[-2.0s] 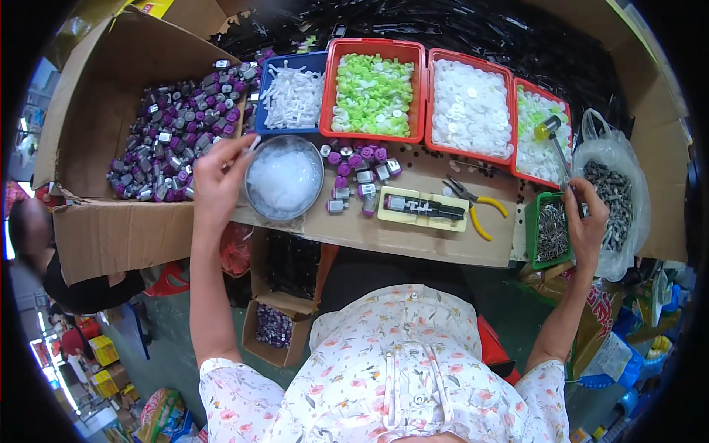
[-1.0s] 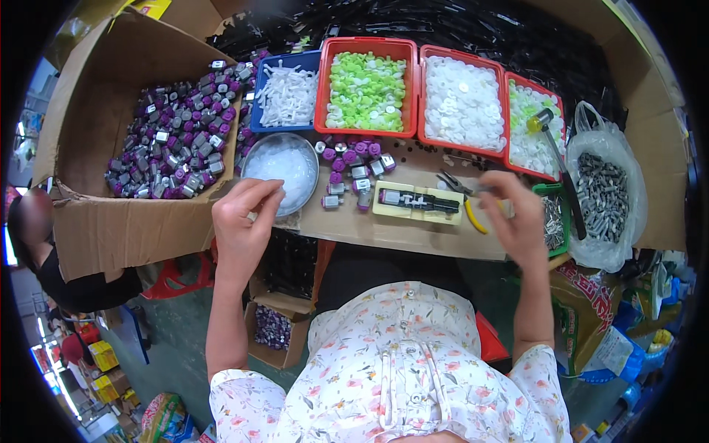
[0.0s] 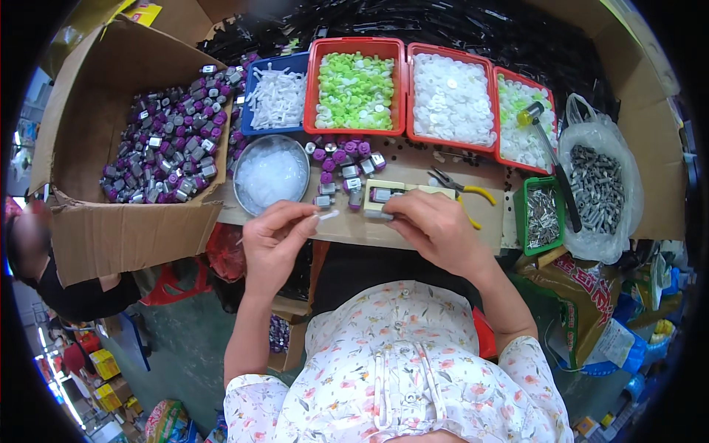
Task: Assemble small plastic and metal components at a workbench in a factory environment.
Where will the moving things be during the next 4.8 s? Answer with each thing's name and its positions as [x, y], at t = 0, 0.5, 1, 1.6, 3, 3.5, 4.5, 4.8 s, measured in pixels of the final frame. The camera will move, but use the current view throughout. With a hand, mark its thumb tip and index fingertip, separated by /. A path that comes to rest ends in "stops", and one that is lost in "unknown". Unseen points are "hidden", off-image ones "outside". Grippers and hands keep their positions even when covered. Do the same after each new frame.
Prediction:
small white plastic rod: [328, 216] [374, 219] [387, 220] [411, 215] hidden hidden hidden hidden
small gray metal sleeve: [379, 215] [394, 219] [397, 222] [427, 219] [428, 203] [435, 202] stops
black plastic housing cover: hidden hidden hidden hidden hidden hidden [452, 31] [427, 120]
left hand: [313, 220]/[316, 210] [359, 218]/[363, 209] [377, 222]/[381, 215] [394, 213]/[404, 204] [411, 207]/[417, 197] [413, 207]/[419, 197] [412, 185]/[413, 160] [412, 174]/[412, 155]
right hand: [394, 225]/[390, 211] [411, 232]/[408, 220] [417, 237]/[411, 225] [430, 241]/[434, 212] [439, 219]/[442, 200] [448, 212]/[450, 194] [469, 64]/[465, 59] [423, 172]/[419, 159]

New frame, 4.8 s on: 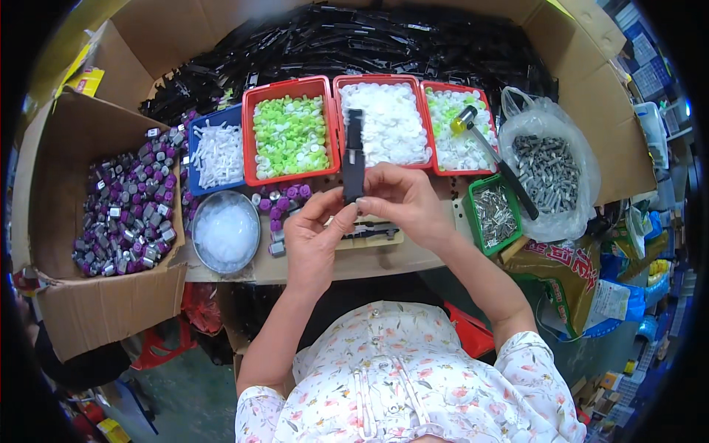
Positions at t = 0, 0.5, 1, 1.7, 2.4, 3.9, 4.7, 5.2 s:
small mallet with yellow head: [497, 161] [497, 161] [497, 161] [497, 161] [504, 161] [429, 249] [392, 246] [431, 240]
black plastic housing cover: [353, 157] [370, 231] [365, 225] [362, 229] [367, 230] stops
left hand: [352, 208]/[350, 189] [348, 235]/[351, 230] [301, 224]/[303, 210] [349, 241]/[347, 226] [357, 240]/[359, 225] [358, 242]/[359, 227] [368, 259]/[367, 241] [354, 249]/[354, 233]
right hand: [362, 205]/[356, 193] [390, 238]/[382, 215] [375, 237]/[375, 215] [365, 242]/[362, 221] [504, 165]/[505, 152] [429, 258]/[429, 240] [403, 251]/[392, 228] [425, 243]/[425, 217]

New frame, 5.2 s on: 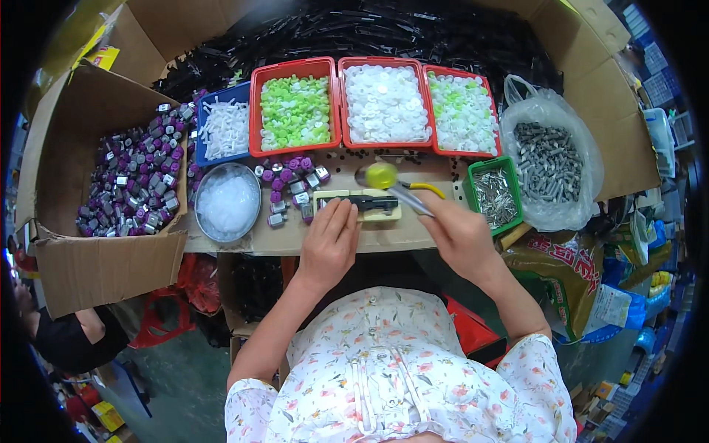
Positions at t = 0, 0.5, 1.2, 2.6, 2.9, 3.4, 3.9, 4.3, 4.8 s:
small mallet with yellow head: [427, 213] [433, 227] [461, 229] [492, 142] stops
yellow-handled pliers: [412, 187] [412, 187] [412, 187] [419, 201] [401, 215] [401, 241] [373, 261] [412, 186] [406, 191]
black housing with motor and gears: [360, 205] [360, 205] [360, 205] [331, 207] [348, 217] [352, 241] [303, 292] hidden hidden
black plastic housing cover: [364, 203] [364, 203] [364, 203] [334, 212] [345, 217] [350, 241] [301, 291] hidden hidden
left hand: [352, 226]/[353, 208] [351, 225]/[353, 207] [347, 224]/[352, 208] [330, 196]/[337, 179] [354, 226]/[353, 202] [360, 248]/[366, 238] [311, 302]/[316, 299] [291, 263]/[294, 252] [200, 50]/[173, 59]
right hand: [422, 218]/[423, 192] [426, 235]/[424, 207] [456, 235]/[460, 211] [429, 212]/[426, 205] [422, 230]/[409, 218] [412, 249]/[412, 245] [393, 264]/[389, 259] [422, 206]/[418, 189] [416, 211]/[412, 188]

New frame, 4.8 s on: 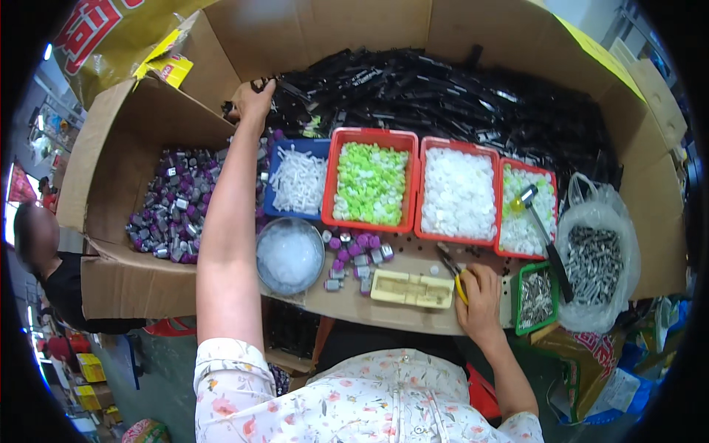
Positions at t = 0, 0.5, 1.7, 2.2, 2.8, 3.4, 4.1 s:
black plastic housing half: hidden hidden [297, 74] [387, 200] [437, 287] [484, 346] hidden
left hand: [279, 82]/[249, 82] [261, 87]/[233, 97] [307, 80]/[299, 62] [388, 219]/[388, 189] [394, 294]/[399, 264] [377, 300]/[388, 285] [359, 350]/[366, 336]
right hand: [462, 295]/[465, 274] [460, 306]/[461, 285] [459, 295]/[463, 273] [458, 300]/[469, 273] [464, 297]/[467, 292] [496, 354]/[490, 354] [503, 283]/[498, 278]

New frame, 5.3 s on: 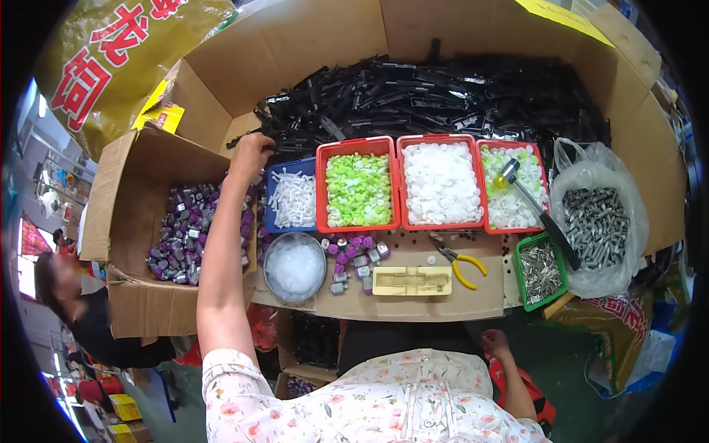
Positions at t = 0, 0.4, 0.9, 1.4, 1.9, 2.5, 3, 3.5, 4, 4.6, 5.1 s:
black plastic housing half: hidden [285, 141] [414, 255] [413, 273] [402, 278] [415, 279] stops
small motor with purple cap: hidden hidden hidden hidden [381, 249] [380, 247] [381, 247] [384, 250] [382, 268] [395, 286] [406, 301]
left hand: [269, 154]/[273, 144] [269, 154]/[268, 144] [398, 289]/[402, 280] [371, 296]/[368, 279] [377, 299]/[377, 291] [353, 277]/[354, 262] [351, 263]/[362, 239] [368, 263]/[363, 242] [367, 268]/[383, 253] [394, 292]/[399, 273] [397, 306]/[406, 287]
right hand: [482, 338]/[482, 336] [477, 342]/[479, 335] [422, 280]/[412, 265] [433, 289]/[428, 279] [426, 297]/[421, 286] [382, 256]/[383, 244] [377, 248]/[382, 238] [386, 259]/[390, 244] [392, 278]/[387, 257] [406, 286]/[403, 272] [409, 304]/[405, 291]

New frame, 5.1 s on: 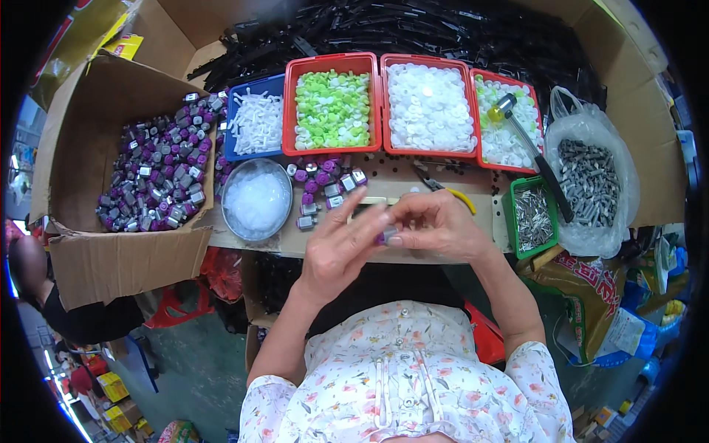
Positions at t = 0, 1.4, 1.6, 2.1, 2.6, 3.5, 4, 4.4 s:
small motor with purple cap: [389, 237] [365, 212] stops
small green plastic gear: hidden hidden hidden hidden [387, 178] [403, 222] [392, 223] [385, 238]
thin metal pin: hidden hidden hidden hidden [449, 197] [407, 222] [397, 227] [388, 230]
left hand: [377, 244]/[390, 220] [358, 225]/[358, 208] [347, 188]/[347, 171] [358, 134]/[362, 126] [377, 178]/[379, 170] [393, 225]/[396, 213] [380, 231]/[385, 223] [386, 248]/[381, 220]
right hand: [392, 240]/[387, 225] [532, 223]/[536, 214] [534, 219]/[537, 216] [538, 220]/[542, 219] [462, 208]/[462, 200] [419, 227]/[419, 219] [402, 232]/[405, 223] [397, 239]/[394, 230]

